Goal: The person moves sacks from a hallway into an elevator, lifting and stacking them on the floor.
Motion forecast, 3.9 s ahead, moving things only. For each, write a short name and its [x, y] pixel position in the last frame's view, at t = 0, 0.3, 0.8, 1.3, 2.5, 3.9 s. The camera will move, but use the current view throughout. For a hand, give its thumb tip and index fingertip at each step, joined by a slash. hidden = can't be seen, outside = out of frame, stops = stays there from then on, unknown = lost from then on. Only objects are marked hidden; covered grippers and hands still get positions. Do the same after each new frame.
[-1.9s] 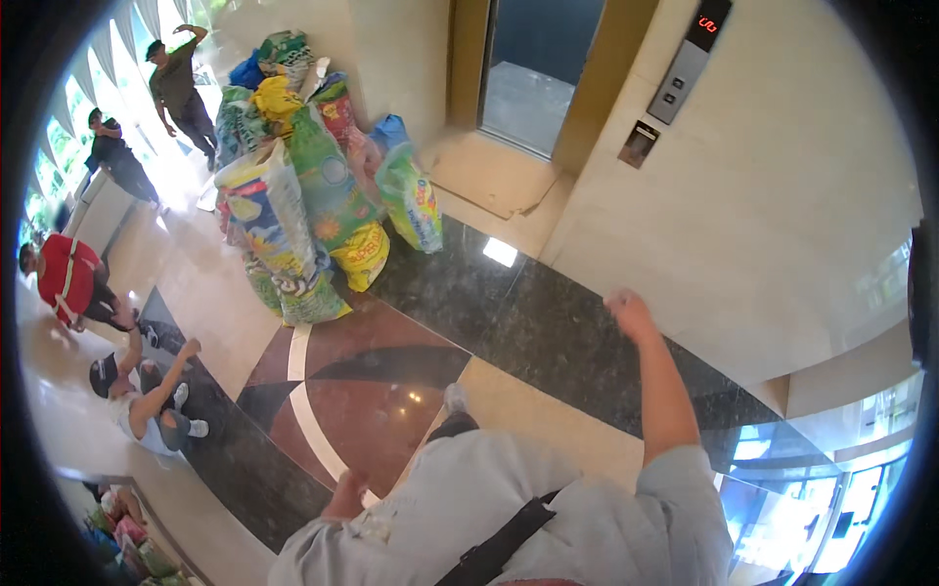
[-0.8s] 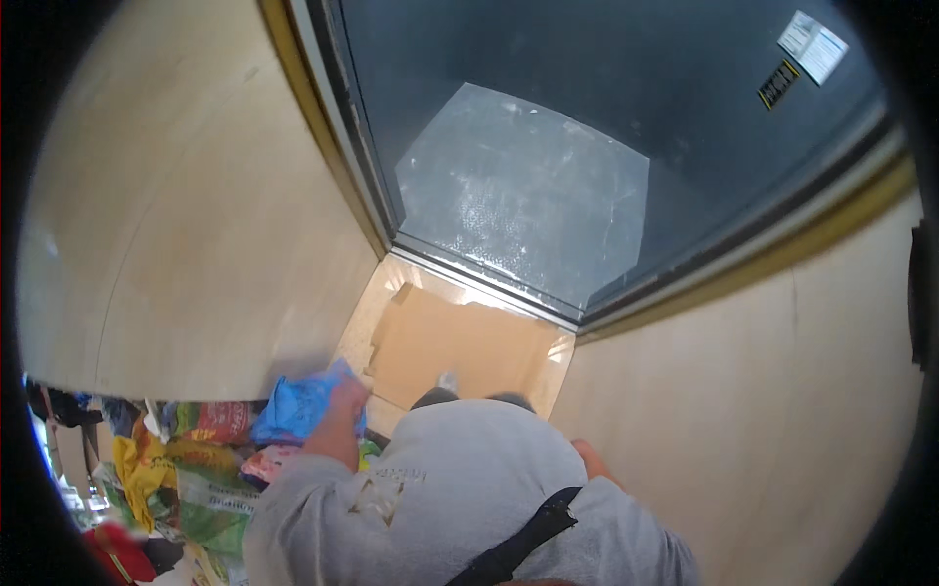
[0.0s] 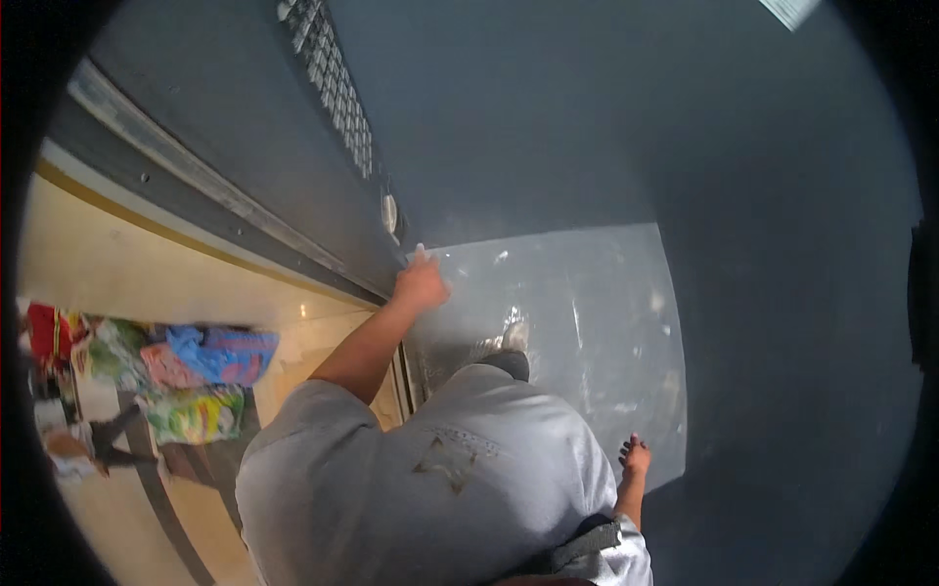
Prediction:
left hand: [446, 280]/[430, 249] [459, 239]/[431, 211] [421, 214]/[395, 202] [440, 205]/[412, 190] [612, 376]/[611, 386] [481, 385]/[482, 401]
right hand: [630, 427]/[625, 433] [645, 354]/[645, 358] [672, 237]/[675, 244] [655, 230]/[659, 237] [530, 262]/[535, 249] [398, 337]/[410, 333]

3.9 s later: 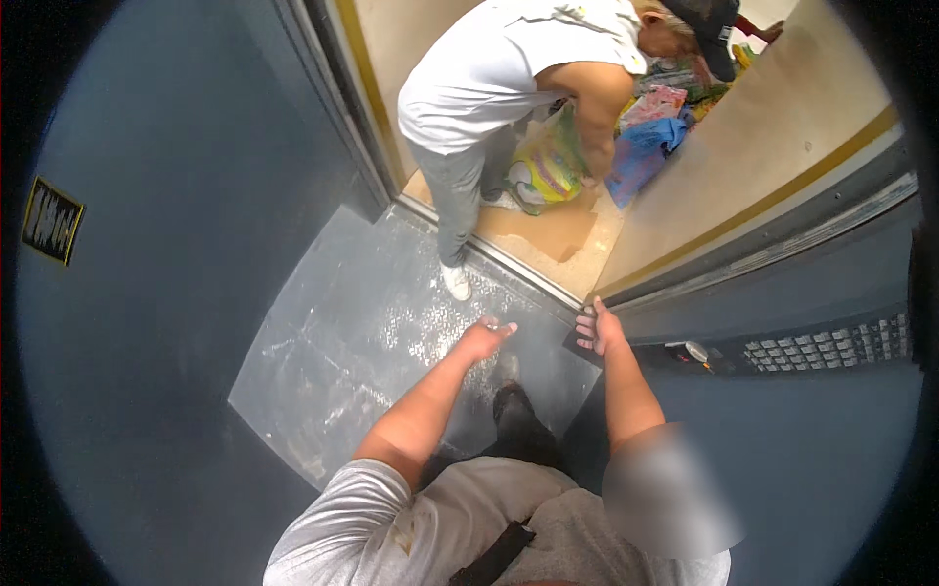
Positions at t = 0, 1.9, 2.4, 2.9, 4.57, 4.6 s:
green and yellow rice sack: [550, 164] [422, 382] [396, 407] [330, 513] [383, 509] [383, 509]
left hand: [512, 326]/[488, 316] [412, 380]/[405, 377] [376, 423]/[377, 422] [376, 515]/[367, 515] [596, 281]/[582, 252] [595, 276]/[584, 245]
right hand: [596, 296]/[584, 307] [425, 384]/[420, 373] [402, 374]/[405, 370] [314, 481]/[318, 478] [607, 234]/[604, 239] [598, 231]/[596, 238]

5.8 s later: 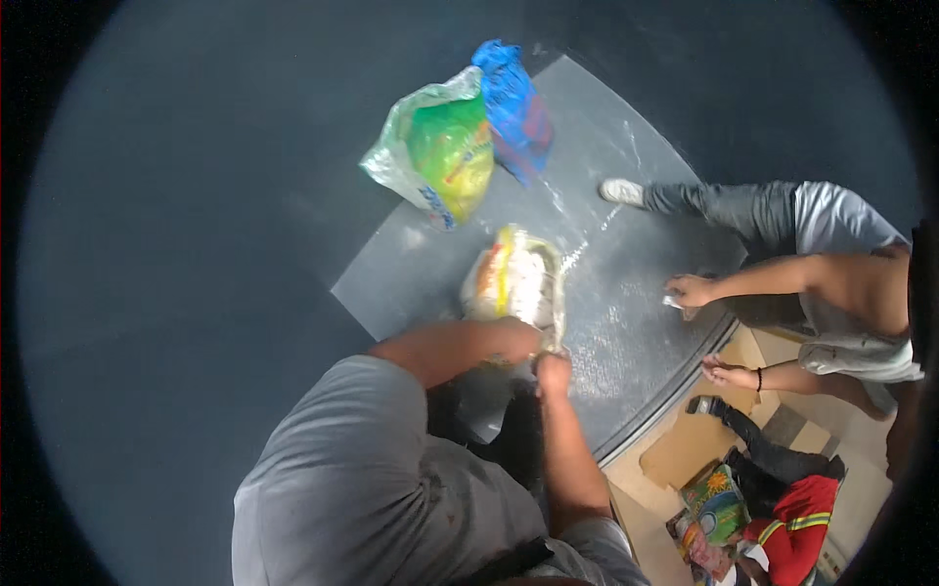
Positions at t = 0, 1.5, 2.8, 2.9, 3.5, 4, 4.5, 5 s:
white sunflower-print sack of debris: [514, 290] [361, 241] stops
pink and white sack: [709, 554] [709, 554] [709, 554] [709, 554] [709, 554] [636, 408] [608, 391] [549, 300]
left hand: [517, 350]/[519, 347] [558, 346]/[559, 310] [629, 461]/[638, 427] [635, 473]/[646, 440] [692, 499]/[708, 461] [680, 460]/[678, 449] [596, 409]/[596, 405] [531, 305]/[523, 300]
right hand: [544, 355]/[540, 348] [591, 489]/[592, 492] [622, 502]/[609, 498] [629, 502]/[616, 498] [690, 520]/[679, 521] [680, 466]/[679, 464] [642, 418]/[644, 413] [593, 281]/[591, 283]

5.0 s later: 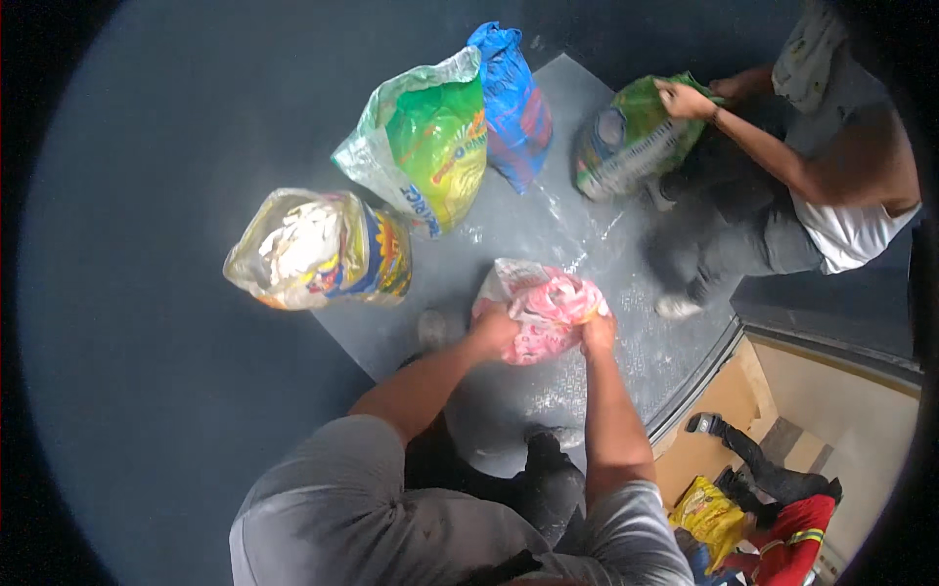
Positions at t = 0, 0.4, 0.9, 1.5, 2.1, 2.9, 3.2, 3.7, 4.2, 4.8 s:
pink and white sack: [537, 311] [511, 204] [514, 216] stops
yellow rice sack: [710, 517] [710, 517] [710, 517] [690, 385] [633, 390] [610, 377] [608, 206] [411, 76] [521, 183] [460, 147]
left hand: [517, 320]/[508, 313] [476, 233]/[474, 210] [563, 381]/[562, 337] [697, 440]/[706, 422] [630, 431]/[634, 421] [573, 398]/[565, 382] [439, 316]/[472, 242] [322, 30]/[335, 52] [554, 209]/[550, 217] [370, 90]/[371, 104]
right hand: [588, 294]/[586, 294] [550, 232]/[548, 230] [618, 465]/[612, 469] [723, 443]/[718, 434] [703, 397]/[696, 392] [729, 367]/[725, 371] unknown

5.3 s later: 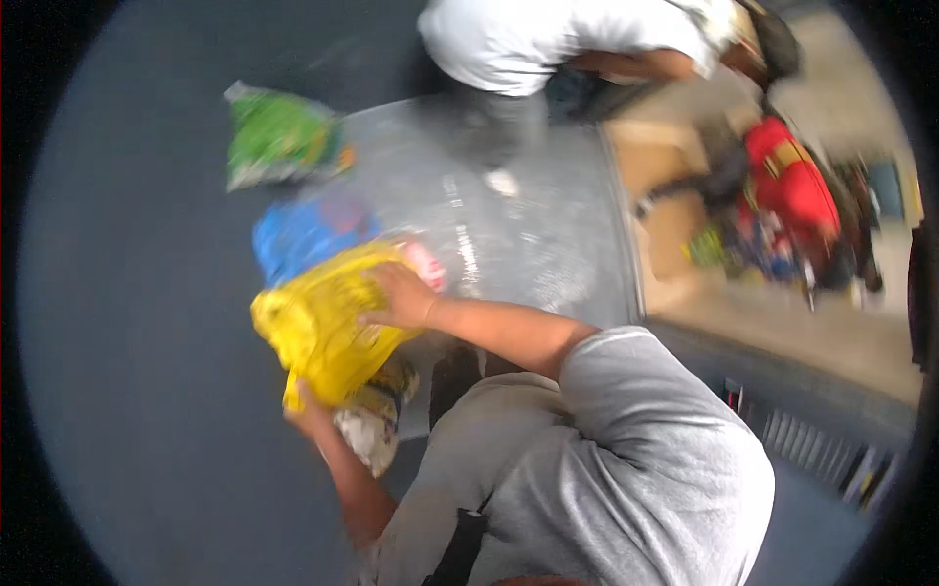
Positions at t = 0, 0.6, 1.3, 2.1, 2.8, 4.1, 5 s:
yellow rice sack: [335, 322] [324, 312] [378, 280] stops
white and green rice sack: hidden hidden hidden [763, 248] [763, 248] [439, 433] [185, 423]
left hand: [303, 375]/[303, 376] [506, 281]/[479, 267] [612, 295]/[589, 275] [672, 290]/[653, 266] [730, 273]/[724, 245] [423, 463]/[406, 455] [213, 450]/[230, 432]
right hand: [370, 310]/[376, 265] [646, 297]/[649, 306] [679, 297]/[673, 304] [710, 314]/[698, 321] [758, 285]/[758, 294] [481, 354]/[462, 331] [136, 317]/[158, 314]

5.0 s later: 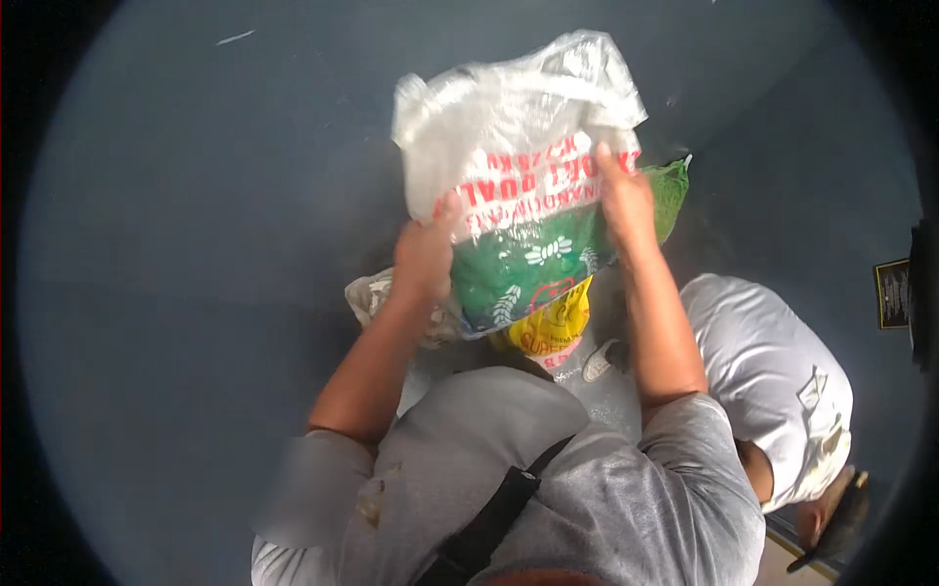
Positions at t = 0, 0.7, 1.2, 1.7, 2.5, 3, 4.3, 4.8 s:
white and green rice sack: [518, 190] [517, 169] [474, 199] [501, 250] [533, 318] stops
open blue sack of debris: outside outside outside outside outside [592, 581] [564, 448] [560, 460]
left hand: [446, 194]/[447, 208] [474, 192]/[479, 213] [428, 202]/[419, 206] [425, 205]/[415, 200] [546, 521]/[564, 501] outside [569, 440]/[562, 430] [527, 442]/[529, 441]
right hand: [601, 145]/[587, 158] [578, 145]/[575, 156] [511, 146]/[515, 154] [498, 329]/[524, 318] outside/[530, 581] outside [544, 506]/[544, 504] [542, 507]/[545, 507]

